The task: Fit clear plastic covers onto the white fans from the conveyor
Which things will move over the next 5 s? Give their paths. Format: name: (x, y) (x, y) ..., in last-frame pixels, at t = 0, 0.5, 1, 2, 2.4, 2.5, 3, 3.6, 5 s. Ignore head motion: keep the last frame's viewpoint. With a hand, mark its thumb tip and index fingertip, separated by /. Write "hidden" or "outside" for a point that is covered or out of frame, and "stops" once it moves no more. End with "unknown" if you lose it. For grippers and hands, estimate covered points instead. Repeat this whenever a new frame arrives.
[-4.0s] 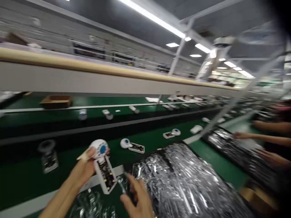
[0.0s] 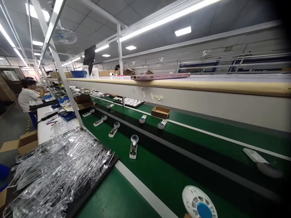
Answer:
white handheld fan: hidden (204, 214) (167, 160) (150, 155) (150, 155) (150, 155) (150, 155) (150, 155) hidden

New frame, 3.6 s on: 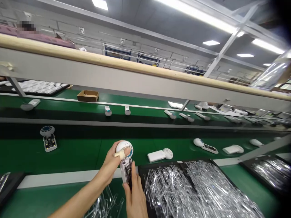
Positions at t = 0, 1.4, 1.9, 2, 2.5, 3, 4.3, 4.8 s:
white handheld fan: (126, 162) (114, 161) (96, 141) stops
white handheld fan: (160, 155) (160, 155) (160, 155) (140, 153) (139, 163) (127, 171) (107, 152) (79, 142)
clear plastic cover: (127, 172) (127, 170) (97, 146) stops
clear plastic cover: hidden hidden hidden hidden (133, 178) (123, 182) (110, 164) (79, 146)
left hand: (129, 147)/(126, 143) (122, 158)/(119, 154) (135, 150)/(131, 141) (144, 160)/(142, 147) (130, 145)/(135, 144) (121, 150)/(129, 143) (122, 155)/(119, 154) (151, 141)/(146, 143)
right hand: (129, 178)/(134, 162) (140, 168)/(133, 175) unknown

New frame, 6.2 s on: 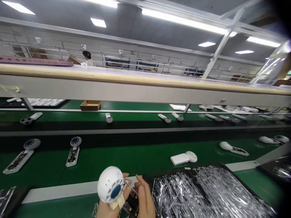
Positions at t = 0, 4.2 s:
white handheld fan: (119, 191) outside
white handheld fan: (184, 158) outside
clear plastic cover: (130, 200) outside
left hand: (129, 186)/(126, 177) (127, 208)/(122, 195)
right hand: (144, 183)/(134, 181) (148, 173)/(136, 187)

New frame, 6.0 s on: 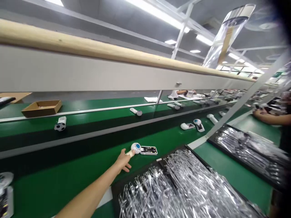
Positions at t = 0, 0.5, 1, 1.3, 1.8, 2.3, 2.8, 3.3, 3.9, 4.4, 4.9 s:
white handheld fan: (144, 149) (131, 149) hidden hidden hidden hidden (10, 202) hidden hidden hidden hidden
left hand: (134, 149)/(126, 149) (128, 149)/(122, 142) (45, 201)/(56, 189) outside/(29, 209) outside outside (64, 172)/(63, 173) outside outside outside outside

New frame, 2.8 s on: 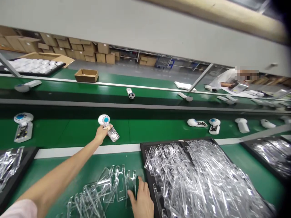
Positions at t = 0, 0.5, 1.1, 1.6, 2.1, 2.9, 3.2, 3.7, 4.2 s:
white handheld fan: (108, 127) (2, 147) stops
clear plastic cover: (113, 134) outside stops
bunch of clear plastic covers: (127, 183) (127, 183) (123, 184) (124, 200) (123, 216) (128, 206) (124, 196) (124, 183) (128, 184)
left hand: (114, 125)/(111, 126) (99, 186)/(100, 178) (91, 183)/(93, 183) (106, 200)/(117, 205) (114, 216)/(125, 212) (111, 179)/(113, 170) (110, 169)/(113, 169) (116, 165)/(124, 163) (123, 175)/(123, 171)
right hand: (133, 184)/(136, 174) (133, 183)/(129, 178) (122, 177)/(122, 182) (123, 185)/(124, 177) (124, 202)/(117, 198) (123, 197)/(122, 189) (116, 188)/(120, 184) (119, 175)/(124, 168) (129, 174)/(130, 163)

